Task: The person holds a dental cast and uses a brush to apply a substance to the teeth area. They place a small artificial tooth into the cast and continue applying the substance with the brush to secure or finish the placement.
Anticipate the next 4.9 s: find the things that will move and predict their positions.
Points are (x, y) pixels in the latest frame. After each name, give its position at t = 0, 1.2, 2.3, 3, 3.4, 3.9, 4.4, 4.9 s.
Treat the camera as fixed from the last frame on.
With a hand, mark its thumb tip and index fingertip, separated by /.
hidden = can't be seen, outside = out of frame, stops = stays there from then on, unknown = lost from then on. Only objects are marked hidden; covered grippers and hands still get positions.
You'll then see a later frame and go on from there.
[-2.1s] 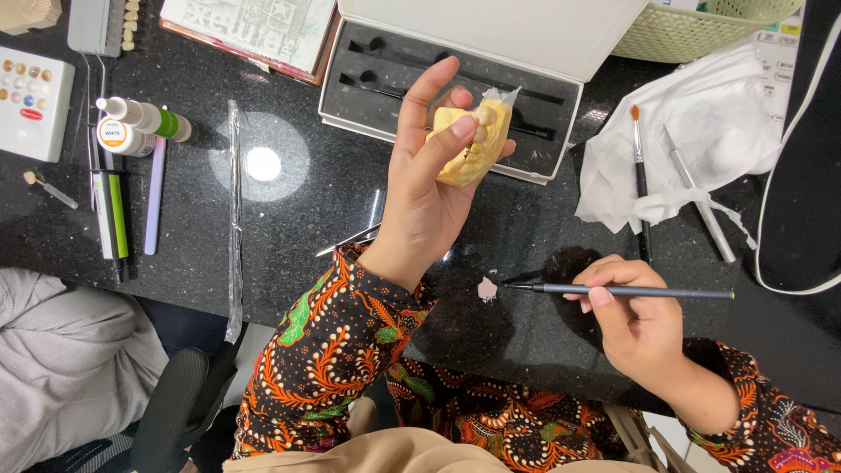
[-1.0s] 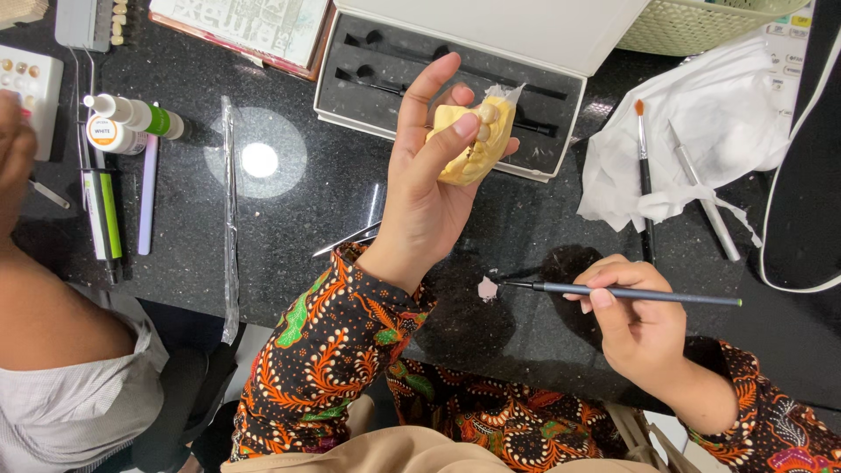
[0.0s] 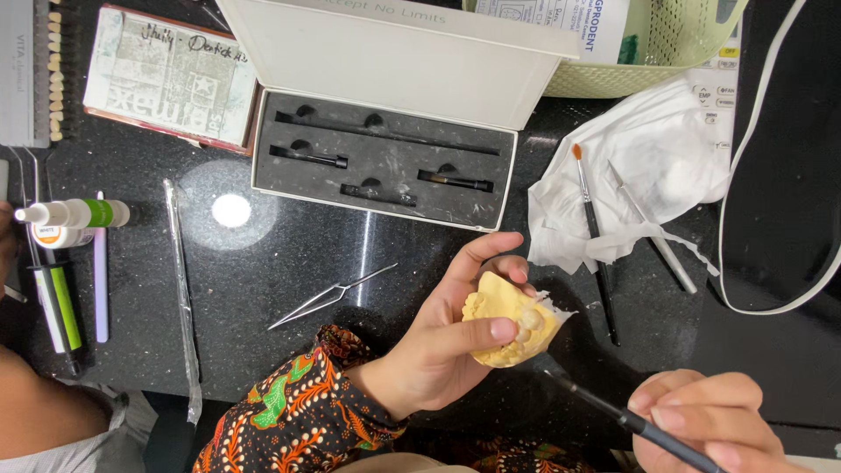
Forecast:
yellow dental cast: (510, 323) (547, 362) (534, 375) stops
dark gray-handled fine brush: (647, 428) (781, 340) (717, 419) (717, 435) (717, 434) (717, 438) (690, 455) (684, 457)
left hand: (508, 330)/(514, 241) (532, 369)/(566, 324) (539, 325)/(572, 354) (539, 321)/(570, 356) stops
right hand: (656, 438)/(719, 431) (797, 354)/(782, 335) (736, 440)/(757, 383) (716, 444)/(764, 406) (708, 441)/(760, 407) (710, 444)/(761, 415) outside/(778, 462) outside/(777, 468)

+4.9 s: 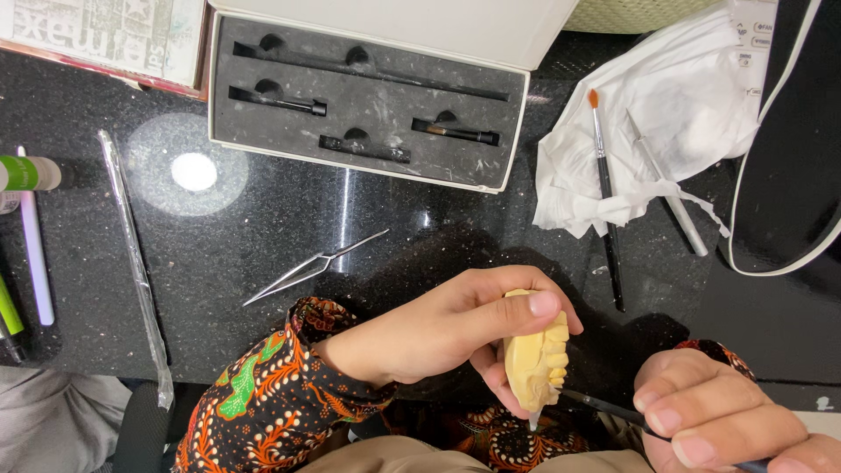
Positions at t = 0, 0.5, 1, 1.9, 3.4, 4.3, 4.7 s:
yellow dental cast: (535, 352) (533, 351) (530, 352) (437, 224) (443, 228) stops
dark gray-handled fine brush: (677, 432) (676, 428) (684, 434) (604, 326) (607, 311) (604, 310) (634, 317)
left hand: (549, 295)/(574, 333) (546, 294)/(571, 334) (543, 293)/(569, 333) (369, 150)/(483, 171) (375, 155)/(494, 183) (381, 155)/(500, 183) (379, 161)/(488, 184)
right hand: (721, 471)/(775, 445) (709, 458)/(767, 436) (727, 466)/(797, 441) (540, 326)/(556, 310) (548, 312)/(563, 295) (543, 310)/(559, 294) (578, 322)/(600, 301)

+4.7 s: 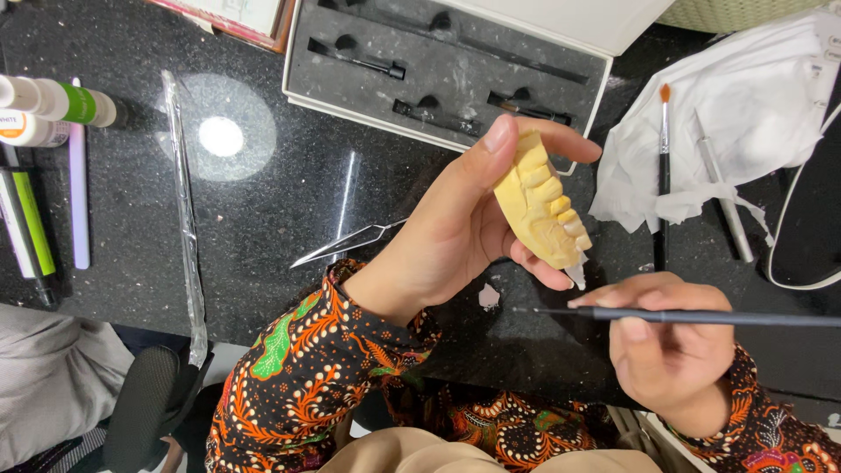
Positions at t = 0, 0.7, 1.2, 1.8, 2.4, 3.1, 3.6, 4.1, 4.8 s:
yellow dental cast: (541, 205) (588, 291) (593, 295) (593, 297) hidden hidden (591, 301) (591, 301) (590, 313)
dark gray-handled fine brush: (696, 317) (757, 402) (746, 417) (714, 420) (748, 412) (744, 417) (725, 418) (721, 420) (751, 373)
left hand: (501, 123)/(587, 164) (603, 236)/(623, 266) (610, 246)/(626, 274) (614, 261)/(629, 274) unknown
right hand: (635, 317)/(660, 298) (837, 444)/(803, 383) (810, 466)/(773, 388) (705, 395)/(755, 383) (745, 419)/(784, 391) (742, 422)/(765, 387) (737, 421)/(776, 403) (732, 426)/(783, 412) (781, 375)/(779, 350)

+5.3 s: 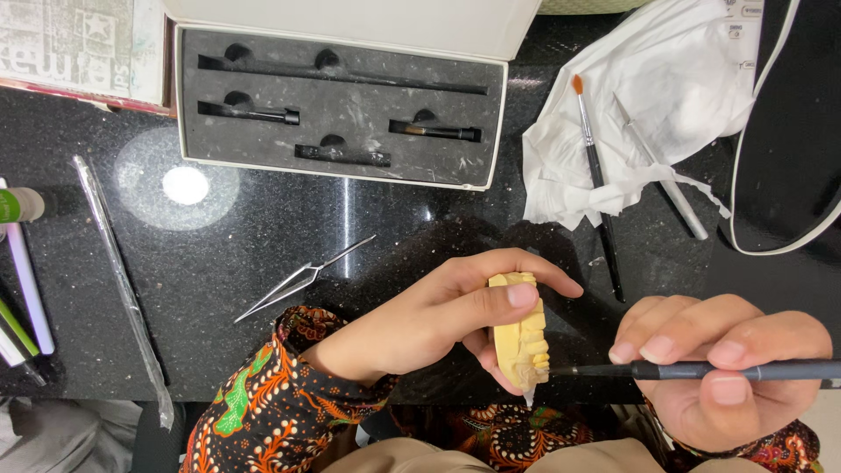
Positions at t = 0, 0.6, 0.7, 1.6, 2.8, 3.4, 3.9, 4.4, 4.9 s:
yellow dental cast: (519, 332) (517, 352) (518, 353) (519, 352) stops
dark gray-handled fine brush: (703, 371) (698, 407) (697, 409) (687, 411) (656, 433) stops
left hand: (531, 289)/(573, 295) (537, 309)/(597, 271) (536, 308)/(596, 273) (534, 292)/(587, 301) (535, 291)/(580, 297) stops
right hand: (730, 371)/(728, 343) (719, 408)/(730, 378) (718, 412)/(730, 383) (711, 420)/(726, 395) (656, 444)/(727, 431) (662, 447)/(727, 427) (648, 440)/(725, 428) (647, 436)/(722, 428) (643, 437)/(718, 430)

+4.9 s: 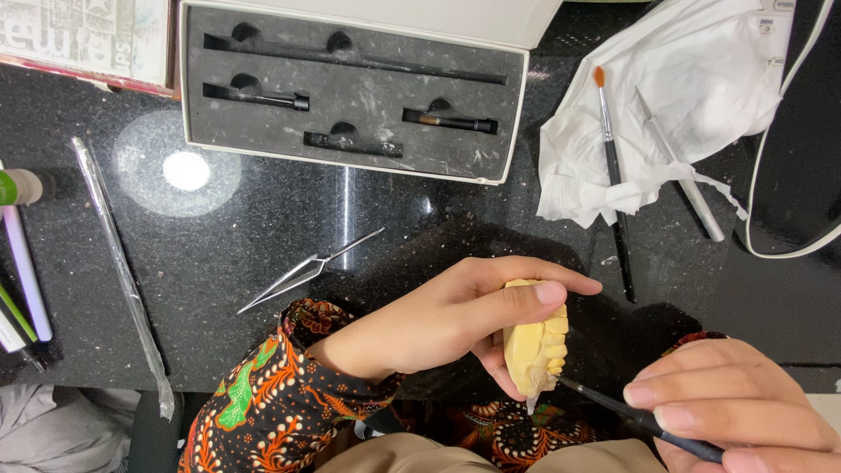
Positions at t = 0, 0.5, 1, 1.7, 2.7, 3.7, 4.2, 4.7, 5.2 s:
yellow dental cast: (535, 340) (538, 313) (545, 308) (547, 307) (559, 314) (561, 321) (552, 326) stops
dark gray-handled fine brush: (666, 430) (740, 395) (711, 427) (693, 409) (654, 335) (726, 343) (762, 374) (743, 415) (745, 415)
left hand: (551, 287)/(594, 296) (523, 269)/(586, 236) (505, 299)/(582, 223) (509, 300)/(586, 225) (520, 300)/(581, 270) (519, 298)/(588, 276) (506, 287)/(587, 290) (504, 280)/(583, 291) (507, 281)/(579, 292)
right hand: (657, 436)/(738, 432) (829, 461)/(792, 401) (727, 455)/(761, 421) (703, 439)/(747, 433) (558, 376)/(604, 333) (619, 441)/(700, 330) (742, 401)/(771, 373) (786, 438)/(761, 403) (771, 435)/(775, 397)

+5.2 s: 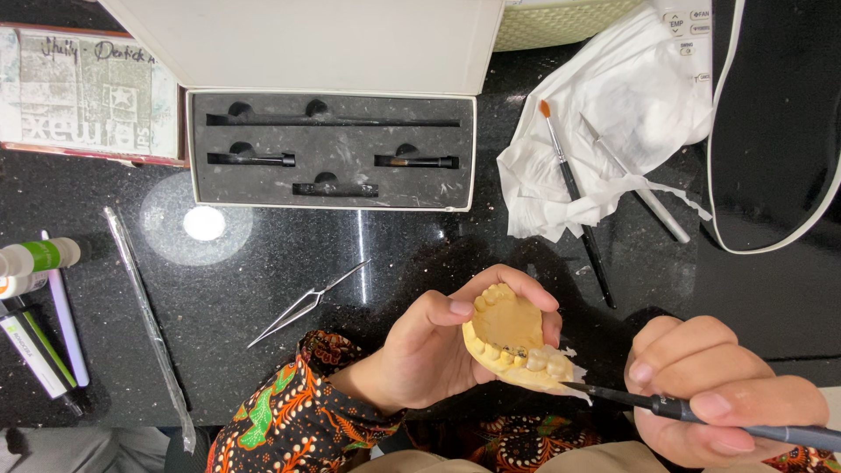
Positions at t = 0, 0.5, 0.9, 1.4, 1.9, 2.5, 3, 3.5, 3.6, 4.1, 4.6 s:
dark gray-handled fine brush: (703, 414) (702, 409) (702, 406) (705, 406) (709, 399) (714, 401) (628, 367) (618, 365) (616, 363) (631, 365) (691, 404)
left hand: (470, 303)/(541, 308) (469, 303)/(542, 306) (471, 304)/(540, 310) (470, 304)/(540, 310) (469, 305)/(539, 313) (470, 305)/(540, 315) (473, 305)/(550, 311) (474, 309)/(543, 298) (474, 308)/(544, 297) (477, 313)/(542, 297) (474, 317)/(533, 292)
right hand: (724, 430)/(730, 394) (736, 427)/(722, 386) (739, 426)/(724, 384) (738, 425)/(726, 385) (746, 417)/(722, 378) (757, 420)/(734, 380) (549, 440)/(580, 363) (531, 394)/(557, 360) (532, 393)/(558, 359) (543, 411)/(575, 345) (681, 441)/(692, 396)

